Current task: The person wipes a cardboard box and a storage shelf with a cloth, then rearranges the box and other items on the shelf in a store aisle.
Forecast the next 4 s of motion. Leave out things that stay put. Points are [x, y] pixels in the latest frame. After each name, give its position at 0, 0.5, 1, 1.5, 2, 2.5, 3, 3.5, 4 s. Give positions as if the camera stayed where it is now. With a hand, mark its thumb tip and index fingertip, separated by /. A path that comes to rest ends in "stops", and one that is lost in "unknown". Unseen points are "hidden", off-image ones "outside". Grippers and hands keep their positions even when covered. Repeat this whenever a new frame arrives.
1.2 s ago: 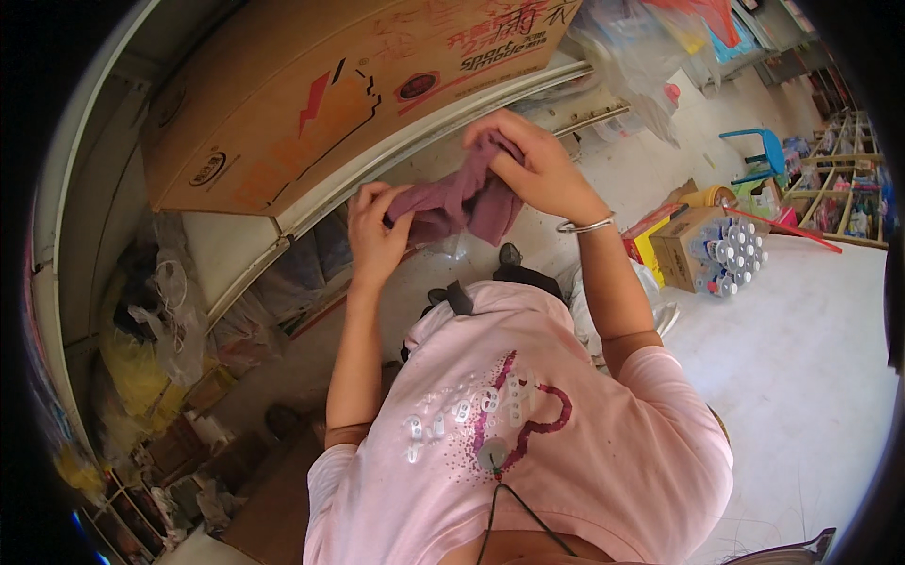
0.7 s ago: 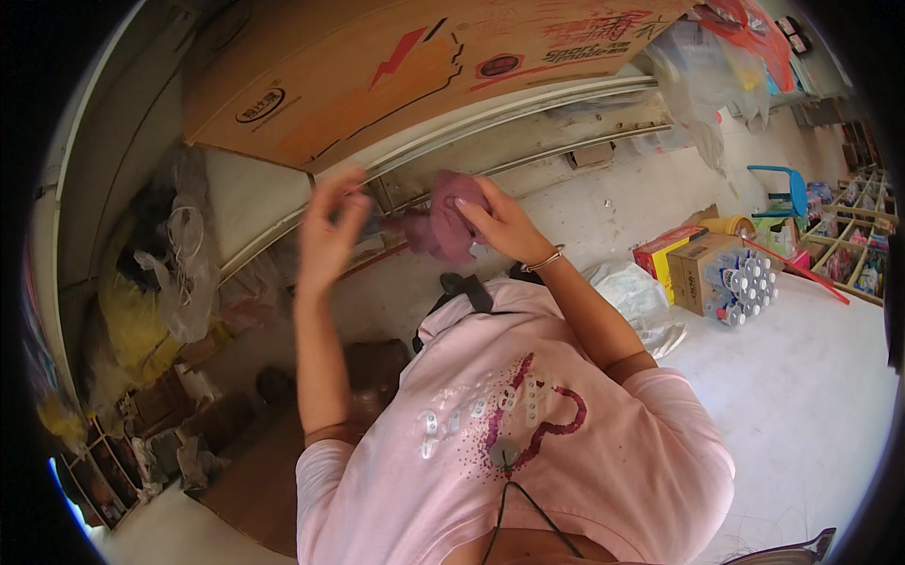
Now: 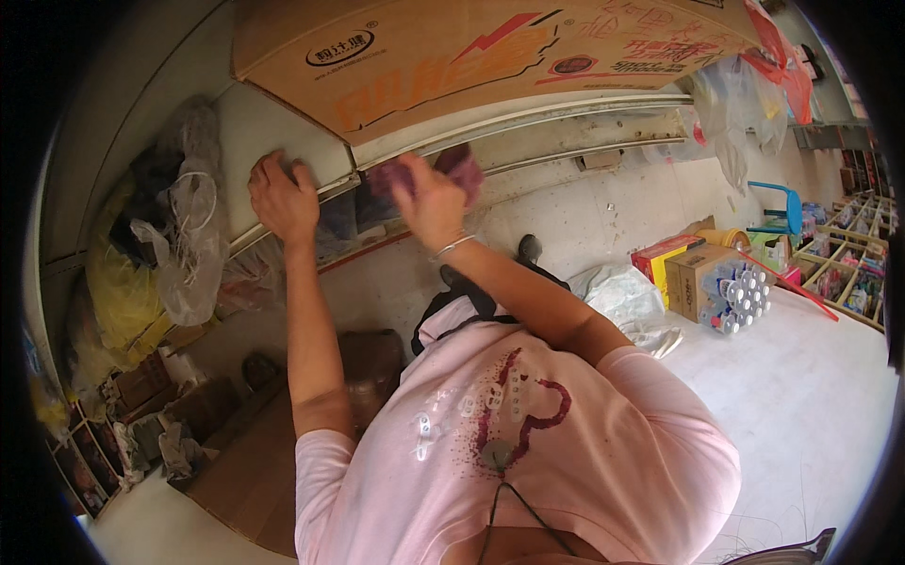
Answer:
purple cleaning cloth: [441, 175] [372, 210] [520, 157] [450, 177] [449, 222] [580, 162] [470, 172] [444, 164] [467, 179]
right hand: [395, 185]/[402, 160] [386, 203]/[382, 174] [548, 139]/[548, 129] [397, 185]/[390, 174] [475, 191]/[459, 192] [542, 176]/[544, 169] [494, 158]/[496, 157] [399, 206]/[402, 200] [521, 144]/[524, 141]

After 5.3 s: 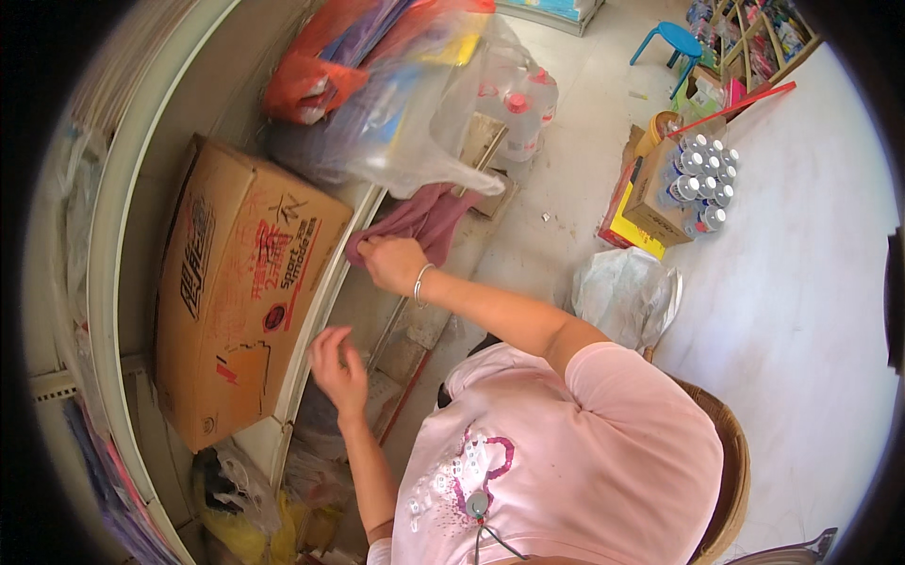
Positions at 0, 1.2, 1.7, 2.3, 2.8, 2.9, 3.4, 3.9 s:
purple cleaning cloth: [420, 223] [432, 221] [582, 168] [652, 96] [675, 37] [678, 28] outside outside
left hand: [345, 341]/[343, 329] [415, 256]/[424, 247] [556, 193]/[562, 193] [571, 118]/[570, 121] [569, 40]/[569, 44] [564, 31]/[564, 34] [547, 24]/[547, 30] outside
right hand: [369, 263]/[371, 255] [428, 223]/[428, 226] [586, 157]/[576, 170] [685, 80]/[678, 81] [694, 31]/[689, 35] [696, 24]/[692, 27] outside outside

